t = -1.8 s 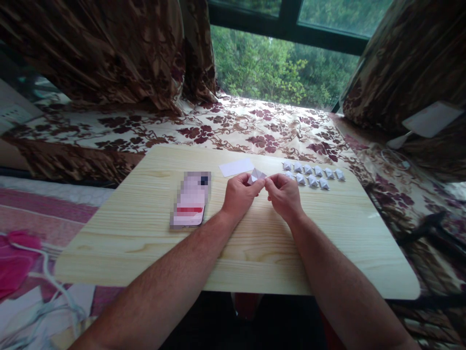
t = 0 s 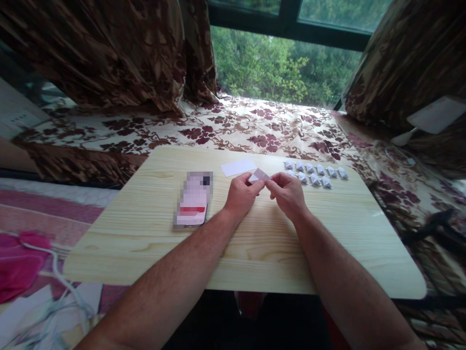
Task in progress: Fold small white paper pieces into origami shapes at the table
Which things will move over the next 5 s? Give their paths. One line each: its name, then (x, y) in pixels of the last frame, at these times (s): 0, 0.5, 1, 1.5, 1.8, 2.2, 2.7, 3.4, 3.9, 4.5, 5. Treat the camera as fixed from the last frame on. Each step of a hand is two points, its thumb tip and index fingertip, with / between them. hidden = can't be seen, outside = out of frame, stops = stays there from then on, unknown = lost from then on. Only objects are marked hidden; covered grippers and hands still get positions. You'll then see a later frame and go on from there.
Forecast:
small white folded origami paper: (259, 176) (260, 175) (259, 177) (259, 180) (259, 184) (260, 184) (263, 192) (267, 200) (267, 201) (268, 200) (268, 194)
left hand: (265, 181)/(264, 183) (268, 182)/(265, 180) (266, 182)/(264, 181) (261, 175)/(258, 182) (265, 177)/(260, 184) (265, 178)/(260, 177) (267, 189)/(264, 177) (268, 198)/(269, 181) (269, 198)/(268, 182) (271, 197)/(269, 180) (272, 190)/(266, 175)
right hand: (266, 180)/(268, 187) (267, 180)/(269, 186) (265, 181)/(268, 189) (266, 182)/(266, 182) (265, 185)/(266, 182) (266, 188)/(268, 186) (267, 188)/(267, 188) (270, 194)/(269, 194) (269, 193)/(269, 194) (270, 192)/(270, 192) (270, 189)/(271, 185)

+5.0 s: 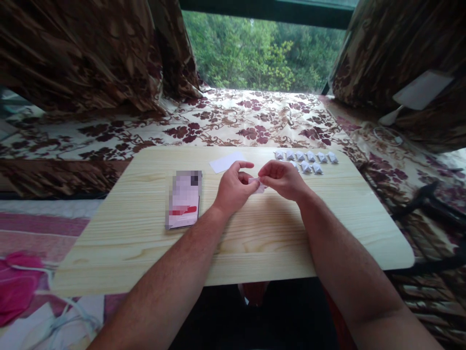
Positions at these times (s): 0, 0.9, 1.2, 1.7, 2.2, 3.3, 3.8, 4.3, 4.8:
left hand: (261, 182)/(254, 167) (260, 184)/(256, 170) (260, 185)/(256, 172) (260, 181)/(256, 177) (261, 181)/(257, 185) (259, 176)/(252, 181) stops
right hand: (260, 181)/(261, 177) (262, 181)/(261, 181) (261, 181)/(259, 177) (261, 177)/(261, 172) (261, 177)/(261, 172) (256, 179)/(260, 185) stops

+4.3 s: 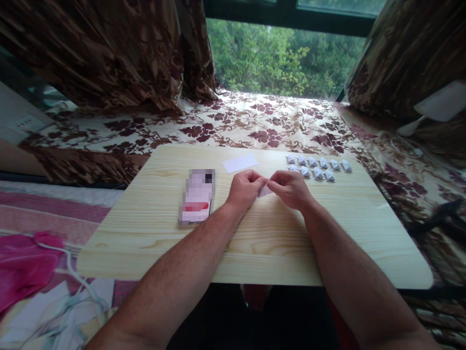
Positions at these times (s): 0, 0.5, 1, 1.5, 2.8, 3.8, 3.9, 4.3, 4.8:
small white folded origami paper: (265, 189) (266, 187) (266, 186) (266, 184) (261, 175) stops
right hand: (270, 183)/(272, 189) (270, 181)/(274, 187) (269, 182)/(273, 189) (269, 179)/(273, 185) (271, 178)/(270, 177) (270, 179)/(270, 180) (270, 179)/(270, 181) (270, 180)/(270, 180) (273, 177)/(272, 178)

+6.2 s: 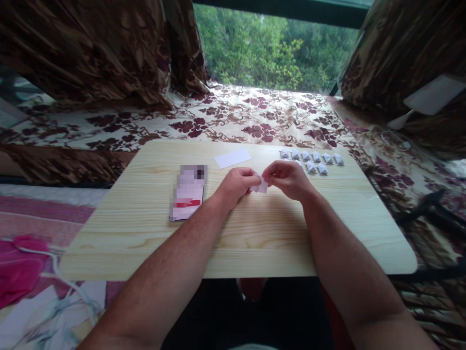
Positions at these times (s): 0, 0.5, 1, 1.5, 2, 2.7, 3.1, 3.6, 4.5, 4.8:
small white folded origami paper: (260, 185) (264, 194) (265, 195) (265, 196) (265, 195) (266, 197) (267, 195) (267, 191) stops
left hand: (262, 182)/(259, 184) (263, 193)/(263, 193) (264, 194)/(263, 195) (264, 194)/(263, 196) (263, 195)/(263, 196) (264, 194)/(262, 195) (266, 193)/(265, 195) (268, 189)/(263, 191) stops
right hand: (264, 180)/(264, 178) (267, 188)/(267, 186) (267, 190)/(268, 187) (267, 191)/(267, 188) (265, 189)/(266, 188) (265, 188)/(266, 188) (267, 188)/(266, 186) (266, 184)/(265, 180) (267, 182)/(267, 183) (269, 182)/(268, 184)

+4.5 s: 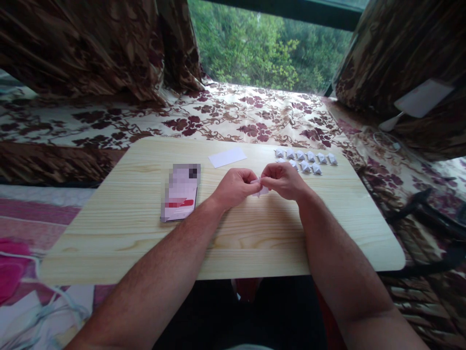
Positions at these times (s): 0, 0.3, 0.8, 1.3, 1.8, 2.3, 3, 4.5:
small white folded origami paper: (262, 189) (262, 191) (260, 188) (259, 186) (258, 183) (259, 184) (257, 187) (254, 177)
left hand: (264, 186)/(258, 189) (262, 186)/(257, 190) (262, 186)/(258, 189) (262, 186)/(258, 188) (261, 180)/(257, 183) (262, 182)/(258, 182) (264, 182)/(254, 183) (260, 168)/(252, 171)
right hand: (262, 182)/(262, 183) (263, 182)/(263, 184) (261, 180)/(261, 183) (262, 178)/(263, 182) (262, 175)/(263, 178) (263, 175)/(263, 178) (260, 177)/(261, 181) (258, 174)/(258, 165)

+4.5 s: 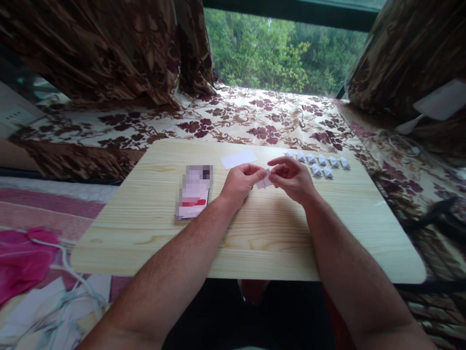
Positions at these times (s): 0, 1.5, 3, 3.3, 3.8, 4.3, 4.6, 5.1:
small white folded origami paper: (265, 179) (261, 173) stops
left hand: (271, 171)/(263, 173) (268, 179)/(266, 183) (265, 177)/(262, 180) (264, 176)/(262, 179) (264, 175)/(262, 180) (264, 172)/(261, 176) (268, 169)/(263, 172) (269, 172)/(265, 174)
right hand: (269, 176)/(269, 167) (268, 177)/(270, 176) (268, 176)/(265, 180) (269, 176)/(265, 180) (269, 177)/(264, 181) (270, 170)/(271, 177) stops

